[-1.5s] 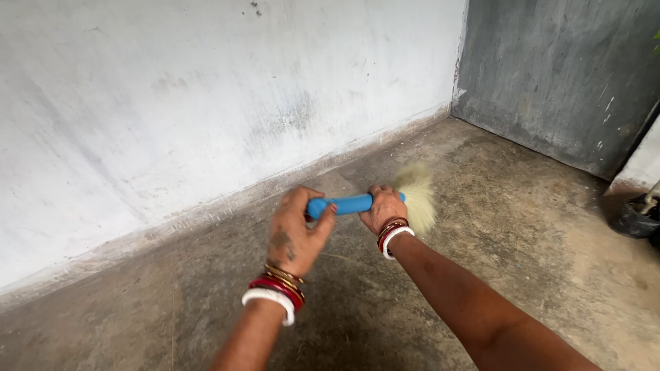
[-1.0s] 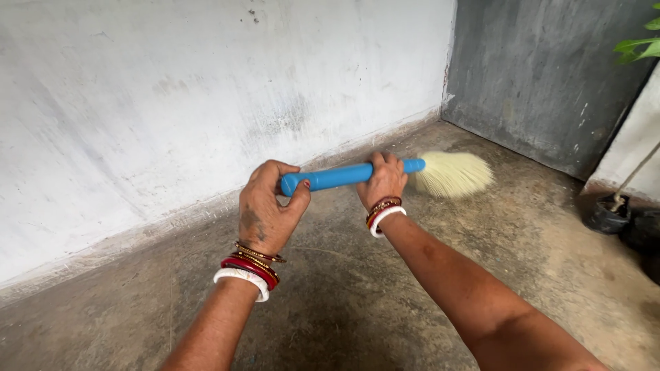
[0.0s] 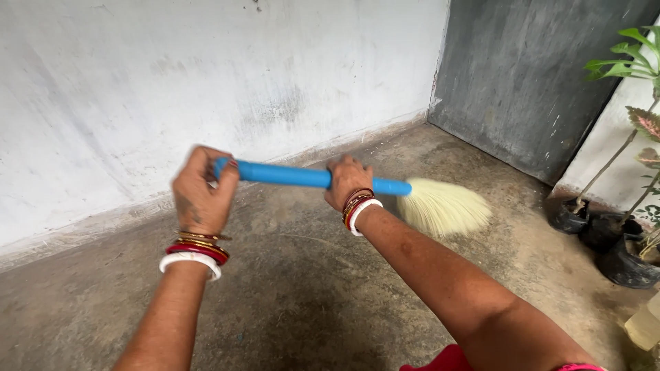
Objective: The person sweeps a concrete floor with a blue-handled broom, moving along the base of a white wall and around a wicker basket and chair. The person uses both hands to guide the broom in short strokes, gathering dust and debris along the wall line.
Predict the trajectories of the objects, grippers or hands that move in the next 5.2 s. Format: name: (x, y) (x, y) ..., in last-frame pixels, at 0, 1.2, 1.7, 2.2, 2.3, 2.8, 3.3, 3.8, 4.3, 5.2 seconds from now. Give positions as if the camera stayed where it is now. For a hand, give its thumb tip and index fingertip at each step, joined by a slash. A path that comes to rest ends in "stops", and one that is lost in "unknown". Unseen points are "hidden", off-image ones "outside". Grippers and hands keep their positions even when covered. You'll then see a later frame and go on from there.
blue-handled broom: (382, 185) (387, 206) (321, 210) (263, 214) (256, 219) (194, 234) (245, 207) (216, 248) (175, 229) (147, 269)
left hand: (230, 162)/(228, 163) (283, 201)/(274, 196) (314, 253)/(302, 232) (241, 248)/(227, 210) (248, 244)/(234, 204) (245, 216)/(243, 194) (252, 207)/(253, 190) (215, 250)/(224, 235) (183, 233)/(181, 211) (158, 278)/(158, 259)
right hand: (332, 194)/(333, 178) (349, 208)/(354, 194) (336, 221)/(330, 194) (273, 206)/(278, 196) (270, 207)/(275, 198) (317, 147)/(317, 158) (275, 214)/(281, 202) (265, 248)/(264, 233) (223, 274)/(217, 250) (200, 279)/(197, 261)

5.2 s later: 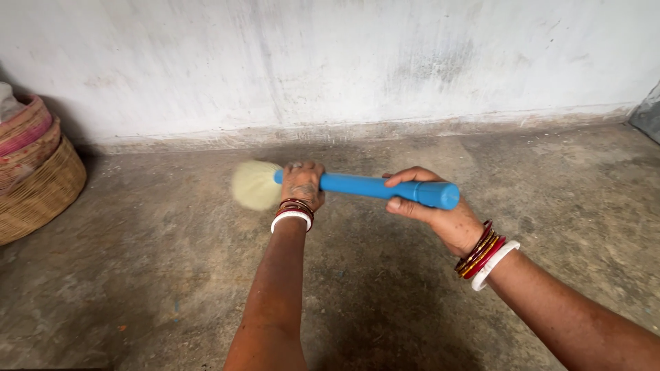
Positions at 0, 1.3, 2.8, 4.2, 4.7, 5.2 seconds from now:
blue-handled broom: (327, 181) (313, 185) (264, 173) (218, 177) (221, 198) (185, 193)
left hand: (319, 194)/(323, 178) (305, 196)/(307, 179) (257, 177)/(263, 158) (218, 181)/(214, 159) (225, 209)/(222, 190) (188, 196)/(185, 177)
right hand: (391, 206)/(387, 189) (365, 200)/(361, 184) (299, 204)/(297, 184) (245, 215)/(245, 201) (253, 197)/(250, 192) (225, 213)/(225, 202)

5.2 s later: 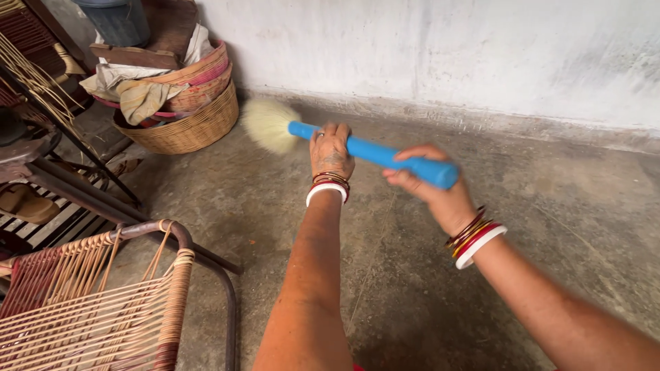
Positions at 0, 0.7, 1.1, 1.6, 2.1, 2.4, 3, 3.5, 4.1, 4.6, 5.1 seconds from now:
blue-handled broom: (352, 145) (263, 203) (351, 159) (405, 197) (396, 198) (429, 222) (539, 268) (511, 222) (651, 242) (548, 205) outside
left hand: (342, 148)/(346, 130) (317, 202)/(322, 189) (344, 169)/(350, 146) (393, 205)/(403, 187) (382, 210)/(387, 187) (413, 232)/(423, 205) (526, 230)/(534, 205) (480, 220)/(499, 196) (581, 244)/(604, 232) (499, 242)/(526, 215) (582, 284)/(610, 263)
right hand: (395, 172)/(396, 162) (401, 173)/(385, 178) (403, 180)/(400, 169) (467, 211)/(459, 202) (502, 209)/(488, 198) (480, 253)/(479, 240) (543, 302)/(563, 304) (506, 308)/(515, 302) (549, 317)/(564, 303) (521, 342)/(519, 330) (516, 326)/(518, 320)

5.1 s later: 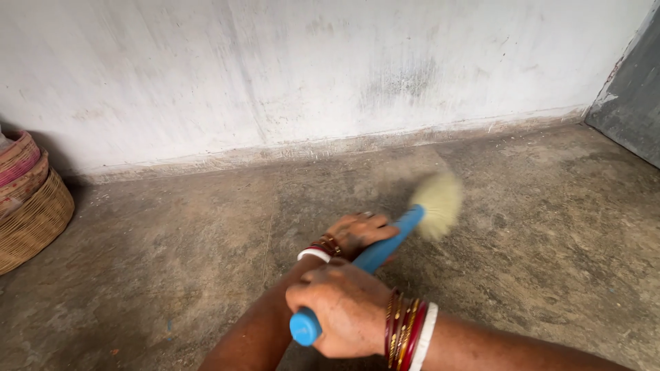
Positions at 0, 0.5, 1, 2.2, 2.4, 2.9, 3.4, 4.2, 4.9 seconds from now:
blue-handled broom: (404, 224) (359, 202) (369, 269) (359, 219) (406, 216) (444, 149) (376, 171) (408, 147) (494, 169)
left hand: (386, 261)/(395, 237) (335, 246)/(365, 219) (350, 318)/(376, 293) (363, 234)/(368, 225) (402, 240)/(404, 232) (430, 181)/(433, 163) (347, 202)/(371, 187) (389, 186)/(402, 164) (462, 203)/(466, 179)
right hand: (311, 329)/(310, 323) outside outside (385, 326)/(374, 321) (397, 357)/(396, 344) (389, 283)/(397, 277) (367, 258)/(371, 257) (376, 255)/(370, 250) (392, 248)/(383, 237)

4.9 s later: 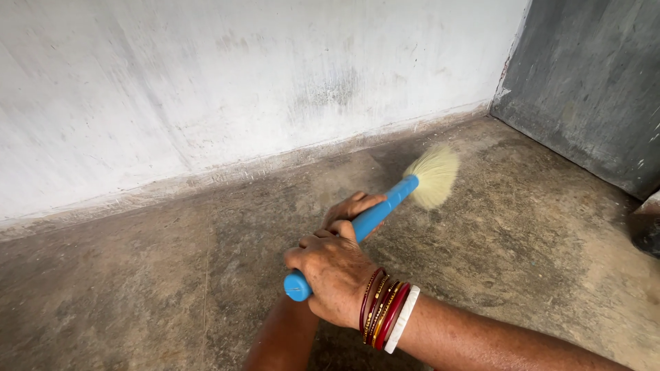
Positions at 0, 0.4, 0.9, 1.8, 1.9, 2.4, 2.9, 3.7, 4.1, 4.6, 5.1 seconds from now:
blue-handled broom: (400, 192) (360, 166) (390, 206) (387, 191) (404, 200) (465, 163) (396, 181) (413, 145) (432, 194) (482, 176) (433, 172)
left hand: (377, 229)/(378, 202) (352, 197)/(350, 181) (358, 205)/(359, 188) (343, 217)/(366, 192) (343, 213)/(364, 206) (430, 198)/(426, 172) (381, 197)/(381, 184) (368, 216)/(375, 213) (374, 201)/(379, 190) (399, 189)/(384, 168) (391, 213)/(383, 198)
right hand: (311, 292)/(299, 281) (313, 294)/(304, 287) (323, 279)/(310, 266) (333, 246)/(319, 239) (336, 241)/(321, 228) (341, 230)/(324, 217) (354, 228)/(343, 221) (346, 218)/(346, 211) (382, 218)/(375, 207) (384, 194)/(384, 185) (386, 233)/(378, 215)

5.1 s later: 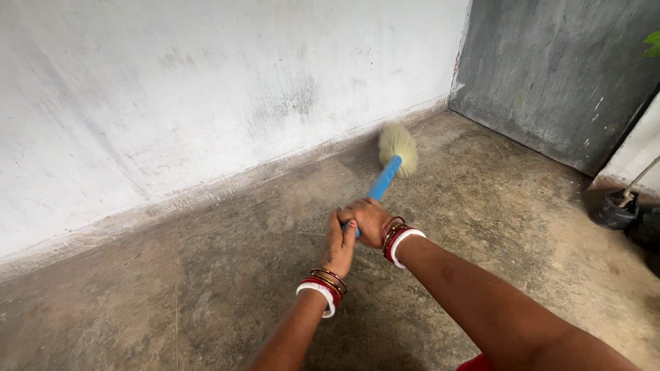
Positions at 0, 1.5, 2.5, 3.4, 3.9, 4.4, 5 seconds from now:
blue-handled broom: (389, 173) (383, 188) (384, 178) (378, 157) (416, 162) (389, 136) (419, 166)
left hand: (352, 219)/(344, 204) (327, 173)/(320, 168) (366, 231)/(358, 214) (378, 238)/(374, 211) (369, 221)/(363, 193) (380, 231)/(372, 213) (369, 226)/(362, 201)
right hand: (350, 240)/(340, 222) (343, 199)/(346, 178) (372, 209)/(366, 196) (378, 192)/(368, 179) (390, 184)/(387, 173) (379, 179)/(373, 168) (392, 194)/(389, 180)

